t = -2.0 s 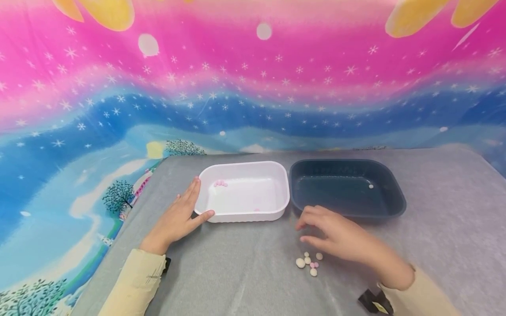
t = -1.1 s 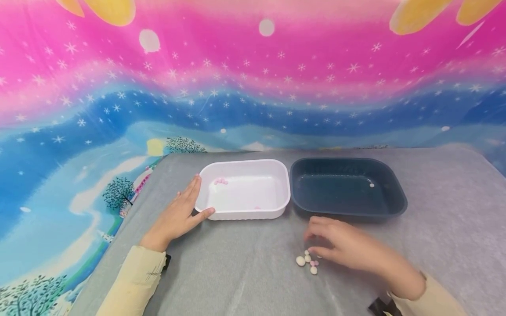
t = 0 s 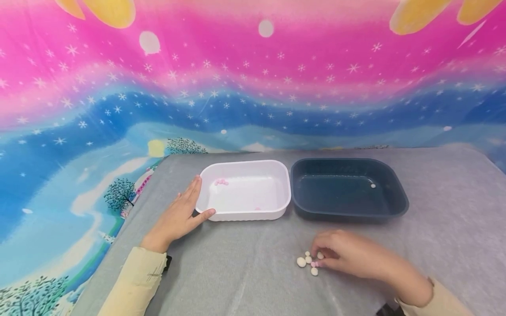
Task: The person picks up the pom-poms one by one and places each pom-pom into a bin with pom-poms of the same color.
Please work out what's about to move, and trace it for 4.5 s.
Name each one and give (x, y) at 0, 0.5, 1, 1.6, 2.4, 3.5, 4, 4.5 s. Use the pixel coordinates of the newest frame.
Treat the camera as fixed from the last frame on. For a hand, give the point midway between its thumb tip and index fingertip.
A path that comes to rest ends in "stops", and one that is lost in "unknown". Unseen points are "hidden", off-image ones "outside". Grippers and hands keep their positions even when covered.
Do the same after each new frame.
small pink pom-pom: (317, 264) (317, 264) (318, 265) (318, 266) (316, 264) (311, 257) (308, 255) (301, 248)
right hand: (319, 265) (319, 268) (322, 272) (324, 271) (319, 270) (315, 264) (312, 260) (307, 253)

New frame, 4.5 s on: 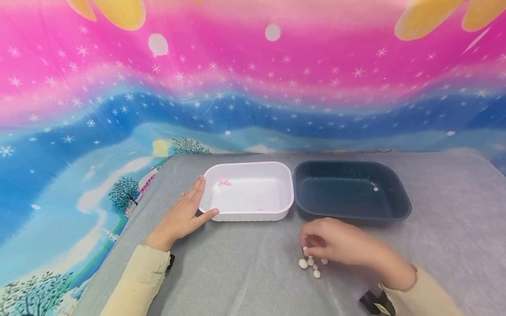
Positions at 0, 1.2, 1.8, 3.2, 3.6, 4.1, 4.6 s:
small pink pom-pom: (304, 249) (287, 229) (282, 220) (273, 202) (272, 197) (272, 191) (271, 185)
right hand: (309, 254) (291, 234) (286, 225) (276, 206) (275, 200) (274, 193) (274, 187)

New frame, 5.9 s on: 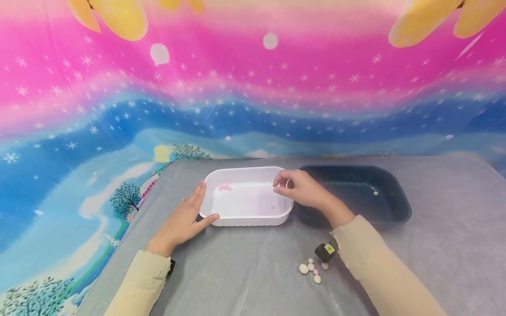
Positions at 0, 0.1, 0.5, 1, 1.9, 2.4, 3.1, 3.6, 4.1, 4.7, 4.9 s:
right hand: (278, 190) (277, 190) (276, 190) (279, 192) (290, 201) (298, 210) (305, 225) (312, 236) (319, 244) (322, 257) (322, 260)

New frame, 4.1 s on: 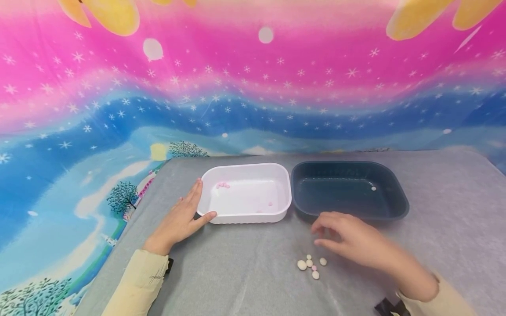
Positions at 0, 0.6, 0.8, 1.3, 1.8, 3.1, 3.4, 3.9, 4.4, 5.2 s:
right hand: (317, 241) (320, 254) (320, 257) (319, 262) (319, 267) (318, 270) (320, 271) (321, 271) (320, 269) (315, 263)

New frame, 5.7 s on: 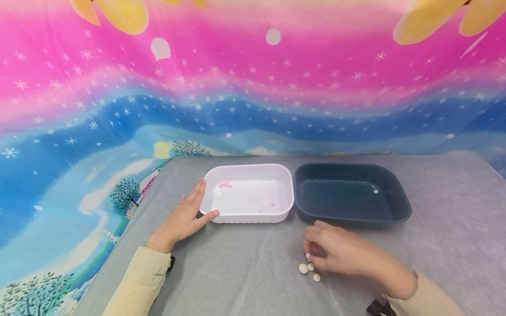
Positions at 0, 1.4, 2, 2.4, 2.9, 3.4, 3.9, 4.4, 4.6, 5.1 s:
small pink pom-pom: (308, 255) (292, 239) (287, 232) (285, 229) (282, 224) (279, 216) (277, 206) (275, 198) (275, 197) (273, 188)
right hand: (314, 260) (296, 243) (293, 236) (290, 232) (286, 226) (283, 218) (280, 208) (279, 201) (278, 199) (276, 190)

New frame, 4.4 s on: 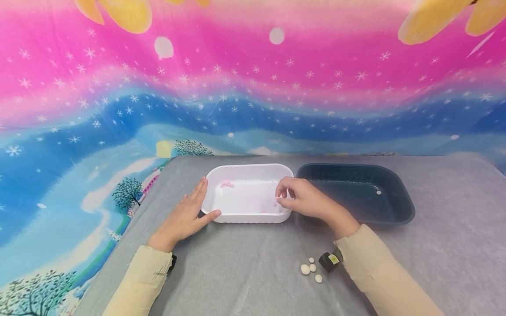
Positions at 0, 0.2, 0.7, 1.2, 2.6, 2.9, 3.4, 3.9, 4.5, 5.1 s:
small pink pom-pom: (277, 198) (277, 197) (275, 189) stops
right hand: (281, 201) (280, 199) (278, 191) (278, 188) (308, 182) (330, 183) (381, 180) (405, 186) (404, 194) (402, 201)

